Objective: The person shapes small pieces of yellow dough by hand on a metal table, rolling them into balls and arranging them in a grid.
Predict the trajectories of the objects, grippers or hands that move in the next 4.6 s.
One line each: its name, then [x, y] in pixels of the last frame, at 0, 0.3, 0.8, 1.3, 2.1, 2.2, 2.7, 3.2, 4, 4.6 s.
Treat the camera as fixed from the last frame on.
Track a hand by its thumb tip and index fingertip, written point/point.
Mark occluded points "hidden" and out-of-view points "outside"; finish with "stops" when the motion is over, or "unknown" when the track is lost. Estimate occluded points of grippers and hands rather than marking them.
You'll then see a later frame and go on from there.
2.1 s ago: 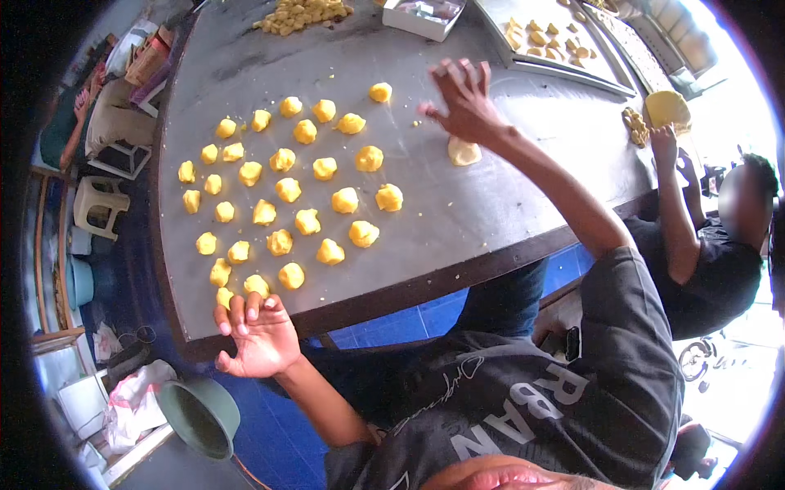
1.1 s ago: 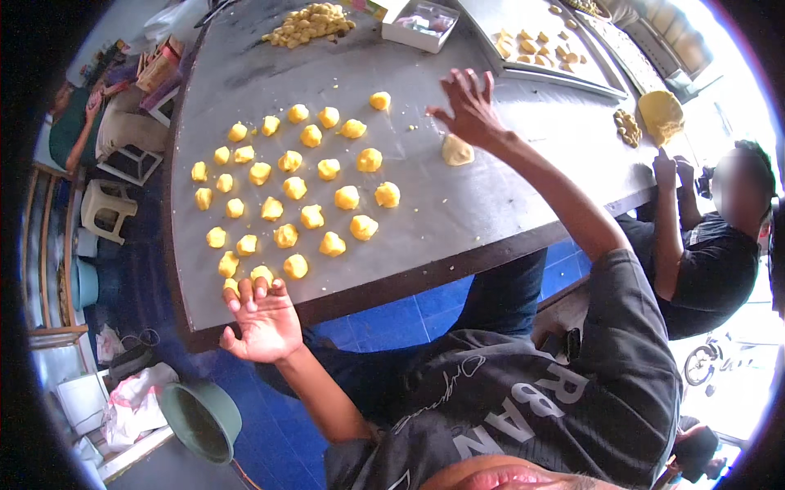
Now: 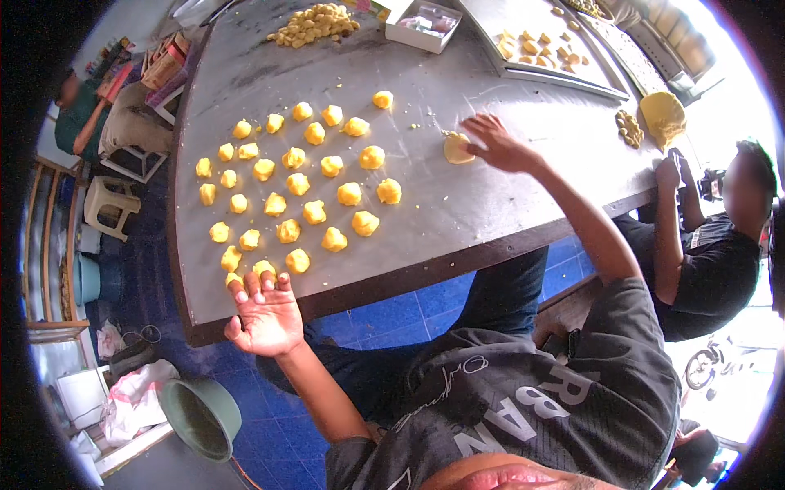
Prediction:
pale dough piece: [457, 148] [456, 149] [450, 145] [476, 118] [375, 252] [374, 247] [369, 233] [357, 228] [352, 240] [355, 238]
yellow dough ball: [383, 100] [383, 100] [383, 100] [383, 100] [383, 100] [383, 100] [383, 100] [383, 100] [352, 236] [357, 233]
left hand: [232, 321]/[242, 301] [235, 323]/[243, 300] [238, 324]/[244, 300] [249, 303]/[254, 284] [403, 235]/[386, 234] [401, 230]/[386, 232] [403, 237]/[394, 227] [389, 209]/[377, 215] [382, 224]/[363, 223] [384, 225]/[367, 215]
right hand: [460, 148]/[459, 124] [452, 166]/[455, 116] [456, 158]/[449, 154] [491, 104]/[477, 103] [397, 275]/[374, 263] [394, 269]/[375, 260] [386, 289]/[367, 258] [385, 92]/[388, 69] [351, 254]/[343, 188] [350, 246]/[341, 183]

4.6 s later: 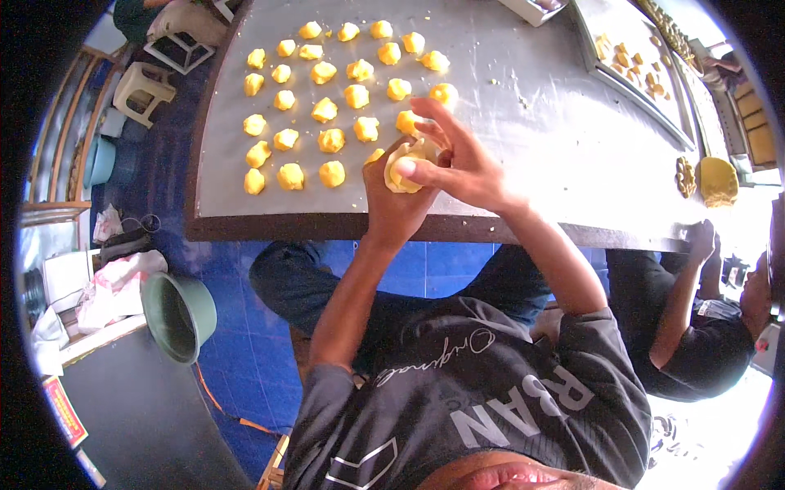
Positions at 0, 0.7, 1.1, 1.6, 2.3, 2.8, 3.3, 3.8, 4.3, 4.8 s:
pale dough piece: [408, 168] [406, 162] [402, 168] [402, 167] [405, 171] [419, 187] [399, 193] [424, 217] [403, 156] [403, 120]
left hand: [444, 166]/[430, 149] [443, 158]/[422, 155] [447, 165]/[428, 159] [446, 165]/[425, 160] [445, 173]/[430, 154] [462, 201]/[446, 176] [452, 194]/[428, 183] [465, 230]/[458, 199] [453, 165]/[430, 146] [354, 121]/[416, 101]
right hand: [405, 173]/[413, 107] [396, 186]/[414, 102] [415, 169]/[425, 102] [414, 178]/[418, 124] [417, 254]/[418, 174] [431, 192]/[412, 153] [420, 259]/[412, 207] [440, 237]/[418, 218] [429, 228]/[419, 161] [428, 124]/[431, 99]

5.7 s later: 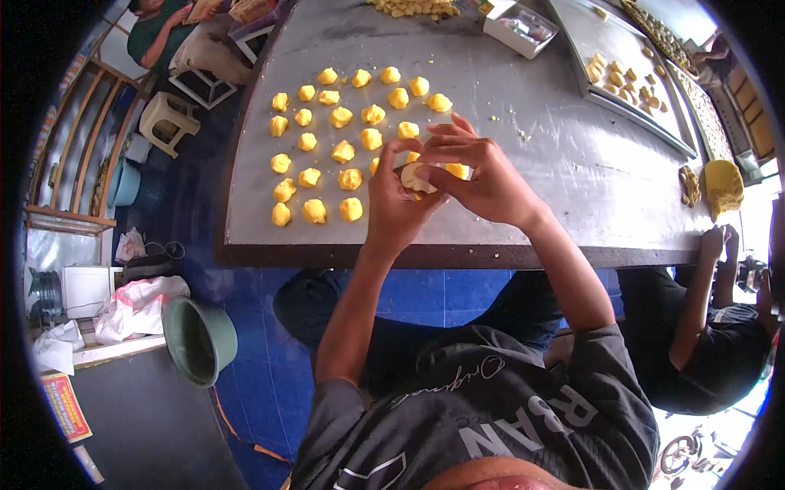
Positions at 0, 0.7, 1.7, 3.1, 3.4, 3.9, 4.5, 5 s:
pale dough piece: [417, 178] [414, 188] [410, 185] [401, 183] [398, 184] [405, 189] [407, 198] [422, 193]
left hand: [455, 190]/[426, 147] [444, 188]/[432, 176] [438, 176]/[419, 174] [429, 175]/[413, 172] [428, 174]/[411, 173] [435, 187]/[422, 176] [440, 192]/[428, 181] [451, 197]/[438, 184]
right hand: [426, 178]/[418, 165] [429, 233]/[428, 196] [402, 237]/[419, 183] [389, 244]/[413, 176] [397, 246]/[406, 191] [408, 239]/[407, 186] [415, 239]/[403, 191] [443, 222]/[438, 179]

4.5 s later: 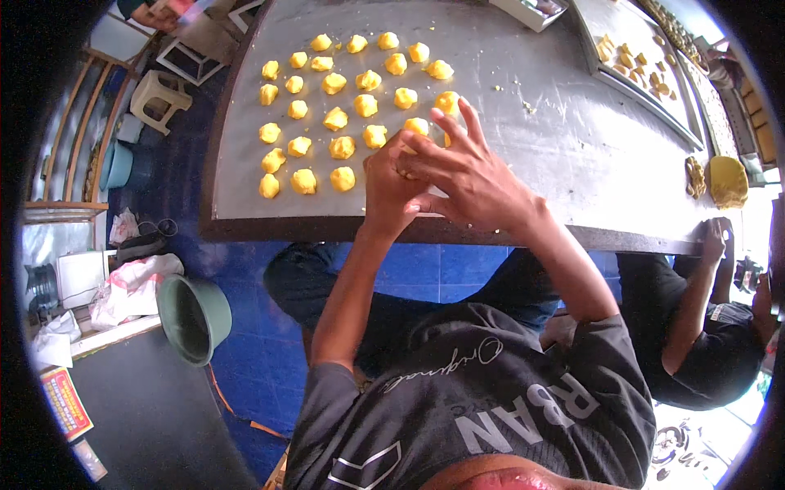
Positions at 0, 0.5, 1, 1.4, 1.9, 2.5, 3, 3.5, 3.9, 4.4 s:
pale dough piece: [404, 168] [419, 163] [522, 142] [514, 151] [507, 142] [507, 142] [511, 144] [515, 145] [518, 140] [528, 142]
left hand: [439, 162]/[426, 149] [451, 167]/[438, 154] [521, 165]/[523, 130] [510, 167]/[535, 145] [515, 148]/[527, 106] [283, 198]/[267, 182] [271, 210]/[258, 197] [275, 217]/[265, 202] [277, 221]/[269, 207] [277, 222]/[270, 208]
right hand: [412, 211]/[400, 160] [442, 193]/[437, 147] [587, 150]/[585, 139] [587, 154]/[588, 143] [568, 126]/[576, 108] [461, 105]/[478, 71] [492, 154]/[490, 142] [520, 164]/[499, 140] [523, 144]/[513, 119] [525, 147]/[518, 133]

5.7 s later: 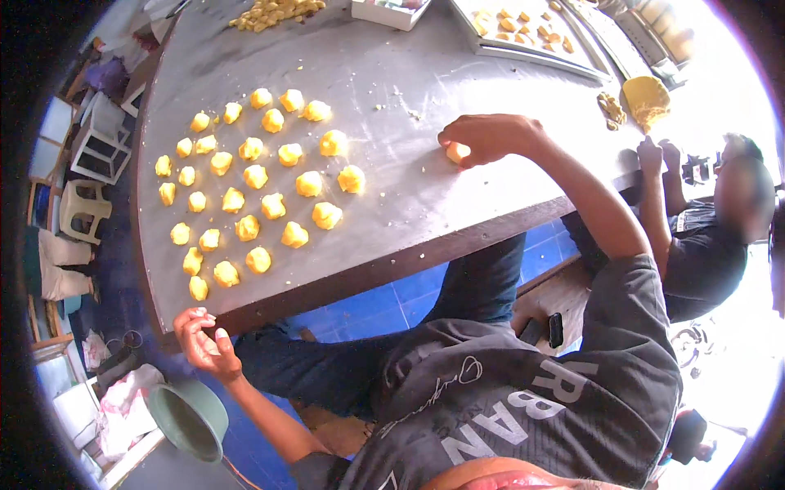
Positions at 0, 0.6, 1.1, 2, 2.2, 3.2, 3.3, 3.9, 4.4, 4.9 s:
pale dough piece: [457, 152] [460, 151] [469, 155] [470, 159] [471, 157] [471, 157] [471, 157] [477, 156] [474, 154] [472, 160]
right hand: [462, 168]/[446, 145] [467, 170]/[453, 141] [472, 174]/[460, 152] [430, 122]/[446, 82] unknown

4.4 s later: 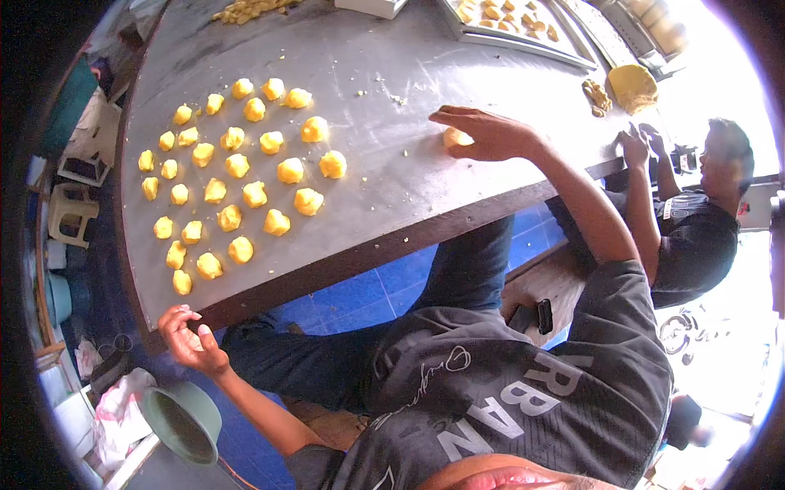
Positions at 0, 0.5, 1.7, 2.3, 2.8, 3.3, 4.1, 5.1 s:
pale dough piece: [456, 138] [455, 144] [451, 143] [458, 144] [474, 142] hidden hidden hidden
left hand: [202, 326]/[189, 315] [203, 322]/[188, 311] [199, 322]/[187, 311] [202, 322]/[189, 309] [200, 323]/[188, 310] [197, 324]/[184, 313] [207, 321]/[191, 308] [220, 326]/[207, 322]
right hand: [451, 153]/[430, 118] [448, 153]/[442, 117] [466, 159]/[444, 140] [458, 162]/[445, 136] [465, 155]/[463, 133] [505, 2]/[503, 6] outside outside

